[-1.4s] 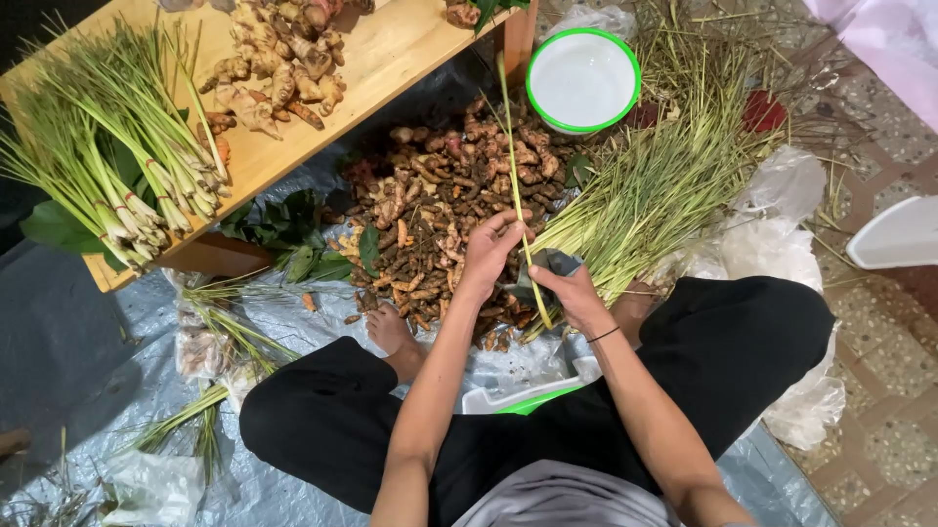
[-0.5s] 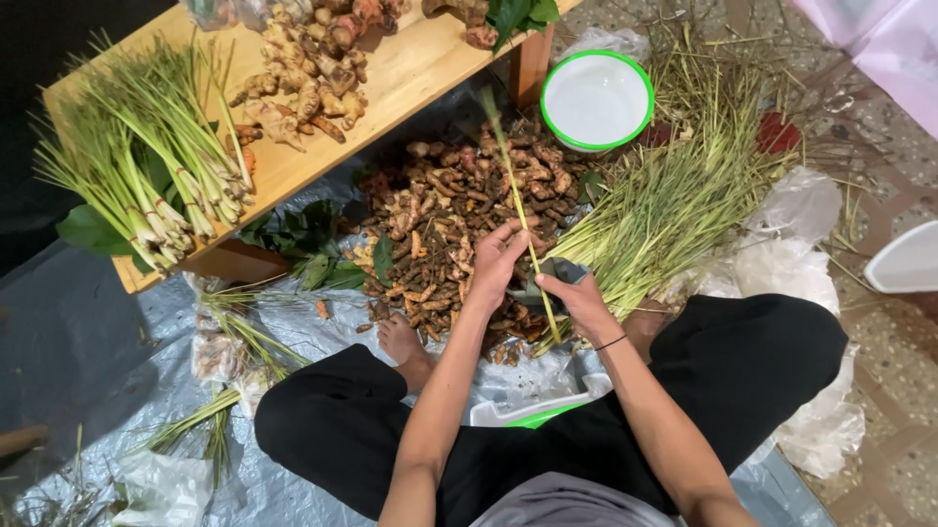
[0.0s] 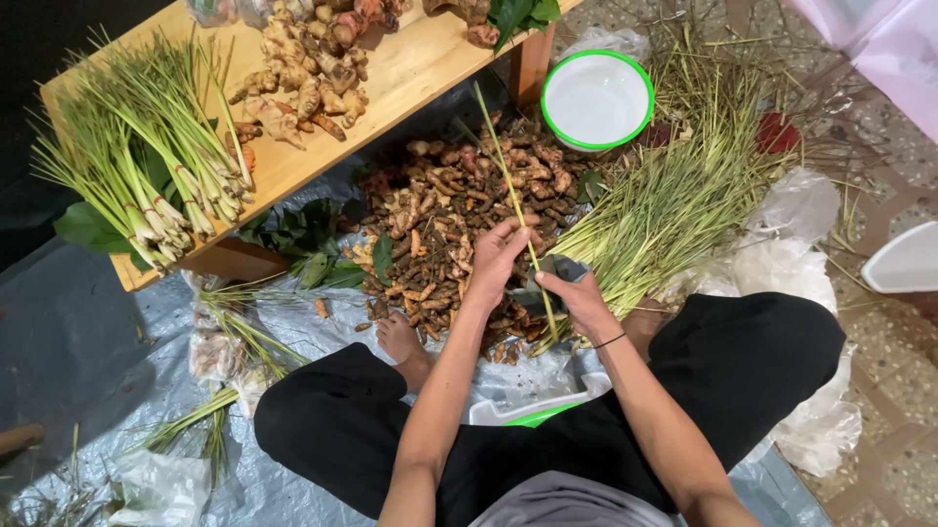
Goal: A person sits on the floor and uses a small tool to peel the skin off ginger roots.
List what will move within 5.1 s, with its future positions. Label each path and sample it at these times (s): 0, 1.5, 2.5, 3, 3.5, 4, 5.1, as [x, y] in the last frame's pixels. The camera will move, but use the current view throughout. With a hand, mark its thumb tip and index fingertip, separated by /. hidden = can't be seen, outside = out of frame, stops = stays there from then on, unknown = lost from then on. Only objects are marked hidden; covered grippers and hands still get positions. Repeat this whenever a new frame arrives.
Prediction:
single lemongrass stalk: [520, 218] [530, 146] [546, 109] [574, 107] [584, 108] [595, 125] [614, 108]
grey-green cloth: [551, 281] [554, 184] [557, 163] [582, 154] [596, 152] [615, 141] [638, 124]
left hand: [530, 231]/[536, 226] [526, 115]/[528, 112] [530, 120]/[522, 131] [569, 174]/[566, 173] [566, 175]/[566, 172] [559, 178]/[568, 179] [556, 177]/[569, 186]
right hand: [534, 274]/[540, 266] [536, 157]/[539, 156] [546, 123]/[551, 119] [571, 108]/[573, 111] [574, 117]/[582, 121] [615, 75]/[624, 93] [646, 54]/[647, 81]

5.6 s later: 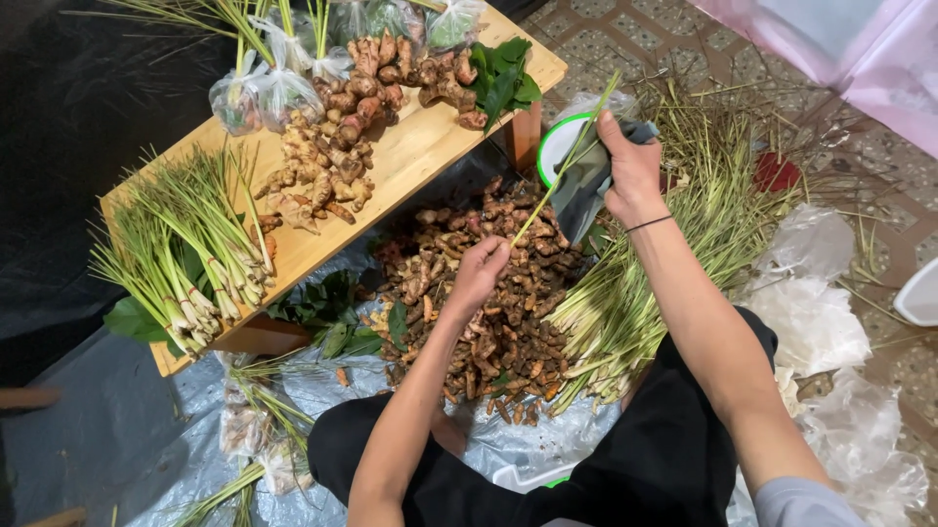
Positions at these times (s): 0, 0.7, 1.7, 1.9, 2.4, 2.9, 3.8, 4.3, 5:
single lemongrass stalk: [553, 187] [525, 210] [526, 219] [530, 219] [535, 218] [499, 217] [464, 211] stops
grey-green cloth: [589, 179] [652, 149] [549, 215] [559, 213] [601, 183] [618, 173] [512, 268] stops
left hand: [506, 244]/[518, 249] [504, 249]/[512, 254] [504, 254]/[517, 269] [504, 256]/[515, 271] [504, 257]/[512, 275] [494, 240]/[506, 243] [479, 232]/[484, 225] [476, 224]/[481, 216] [480, 230]/[479, 219]
right hand: [597, 110]/[605, 132] [710, 94]/[702, 107] [550, 166]/[555, 185] [568, 154]/[571, 173] [624, 115]/[626, 131] [640, 125]/[638, 139] [490, 258]/[493, 258] [495, 261]/[497, 257] [493, 269]/[493, 255]

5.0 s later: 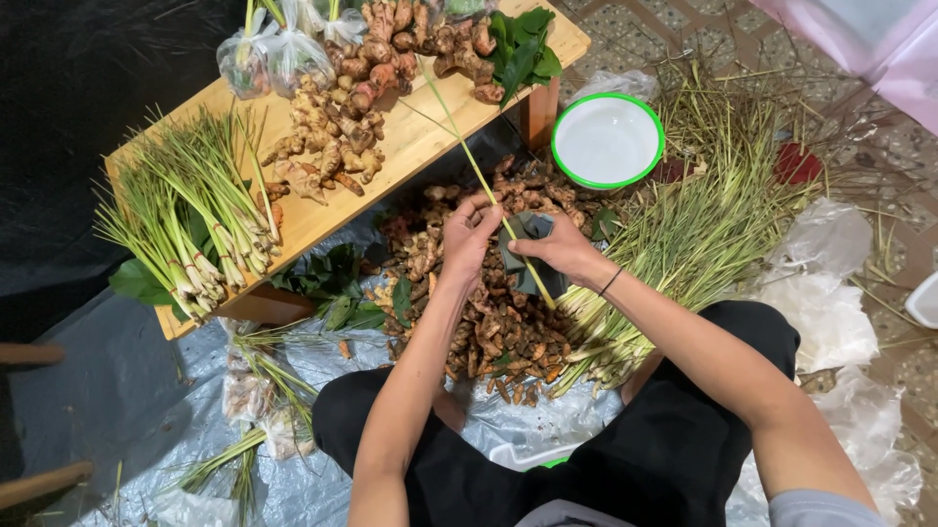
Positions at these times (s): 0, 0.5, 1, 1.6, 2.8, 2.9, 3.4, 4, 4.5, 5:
single lemongrass stalk: [484, 181] [487, 181] [500, 205] [493, 214] [450, 161] [456, 145] [450, 152] [456, 147] [447, 152] [520, 155]
grey-green cloth: [528, 249] [533, 254] [532, 253] [530, 259] [524, 270] [523, 268] [523, 262] [519, 258] [522, 261] [535, 240]
left hand: [499, 207]/[499, 196] [504, 209]/[507, 197] [504, 210]/[505, 202] [488, 202]/[488, 197] [491, 202]/[491, 192] [499, 212]/[502, 204] [487, 201]/[491, 202] [497, 211]/[499, 202] [483, 202]/[492, 202] [510, 222]/[514, 226]
right hand: [510, 249]/[510, 234] [512, 241]/[515, 236] [515, 240]/[514, 230] [512, 248]/[511, 243] [508, 253]/[508, 253] [509, 251]/[508, 248] [513, 254]/[513, 248] [508, 253]/[506, 228] [514, 239]/[509, 237] [549, 180]/[532, 228]

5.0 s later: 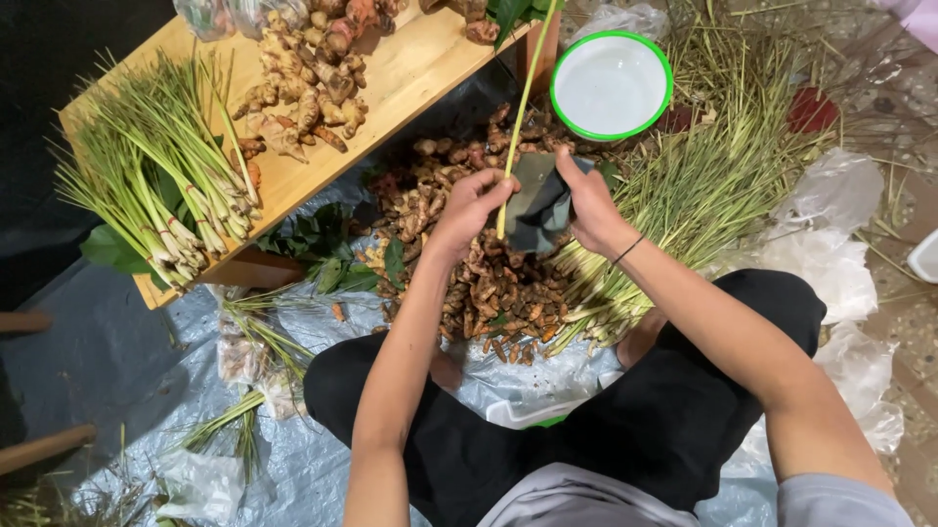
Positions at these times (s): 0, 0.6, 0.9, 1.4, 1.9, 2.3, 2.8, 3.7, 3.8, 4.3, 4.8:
single lemongrass stalk: [523, 105] [427, 85] [427, 79] [465, 80] [485, 79] [485, 74] [492, 69] [500, 70] [489, 75] [484, 75] [491, 88]
grey-green cloth: [539, 202] [516, 195] [515, 195] [549, 199] [556, 190] [546, 211] [530, 207] [549, 218] [537, 214] [549, 215] [549, 222]
left hand: [513, 182]/[517, 187] [468, 152]/[475, 153] [476, 148]/[483, 150] [522, 155]/[523, 144] [529, 155]/[528, 154] [527, 152]/[523, 153] [526, 155]/[522, 158] [528, 155]/[529, 148] stops
right hand: [556, 133]/[536, 189] [551, 169]/[544, 180] [522, 210]/[517, 216] [527, 212]/[531, 196] [531, 193]/[561, 219] [530, 213]/[539, 176] [533, 208]/[535, 182] [526, 217]/[551, 220] [528, 213]/[540, 174] [526, 213]/[565, 223] [524, 216]/[568, 219]

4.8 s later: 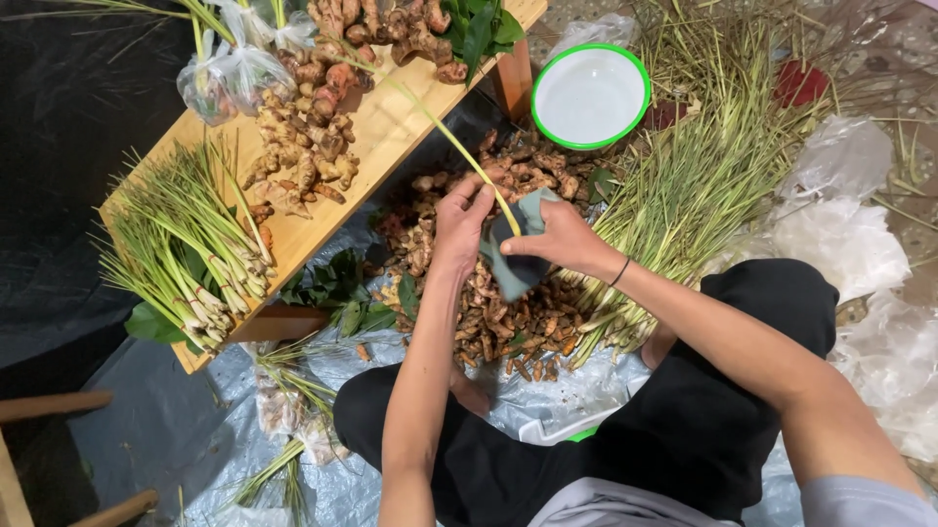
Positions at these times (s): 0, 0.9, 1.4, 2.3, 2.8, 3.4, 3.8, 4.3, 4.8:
right hand: [493, 241]/[537, 237] [497, 237]/[534, 242] [497, 237]/[531, 241] [493, 245]/[532, 248] [492, 246]/[531, 242] [494, 247]/[510, 239] [490, 251]/[522, 249] [500, 250]/[516, 244] [495, 242]/[514, 243]

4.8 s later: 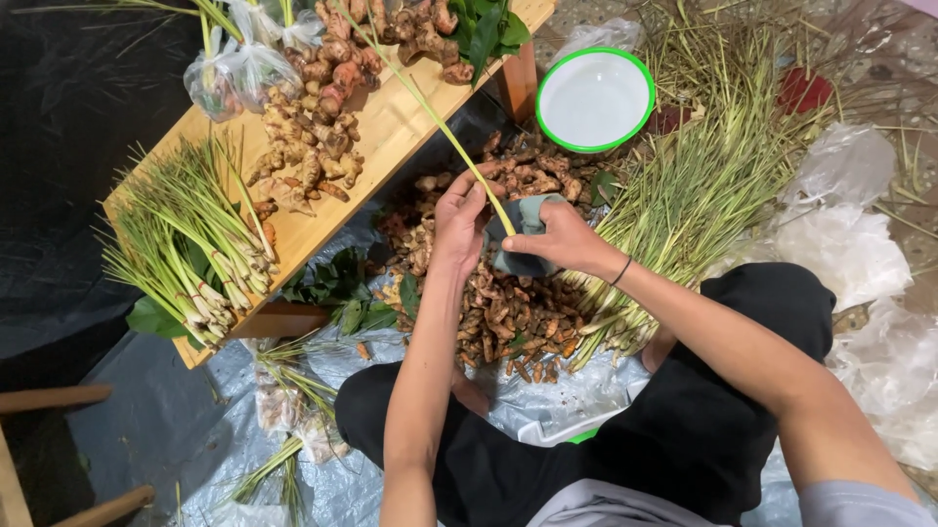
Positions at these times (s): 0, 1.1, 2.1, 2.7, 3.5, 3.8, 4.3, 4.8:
single lemongrass stalk: [443, 126] [349, 140] [221, 216] [195, 226] [206, 212] stops
grey-green cloth: [523, 236] [466, 247] [422, 266] [450, 270] [272, 241] [253, 232] [239, 222] [248, 214]
left hand: [482, 183]/[490, 167] [434, 214]/[435, 204] [268, 252]/[270, 251] [226, 267]/[207, 262] [243, 255]/[225, 245] [244, 249]/[238, 246] [228, 254]/[214, 241] [233, 251]/[211, 249]
right hand: [501, 240]/[519, 242] [447, 237]/[458, 234] [401, 244]/[411, 242] [430, 250]/[449, 246] [267, 253]/[296, 265] [251, 260]/[268, 258] [224, 245]/[248, 243] [244, 237]/[240, 227]

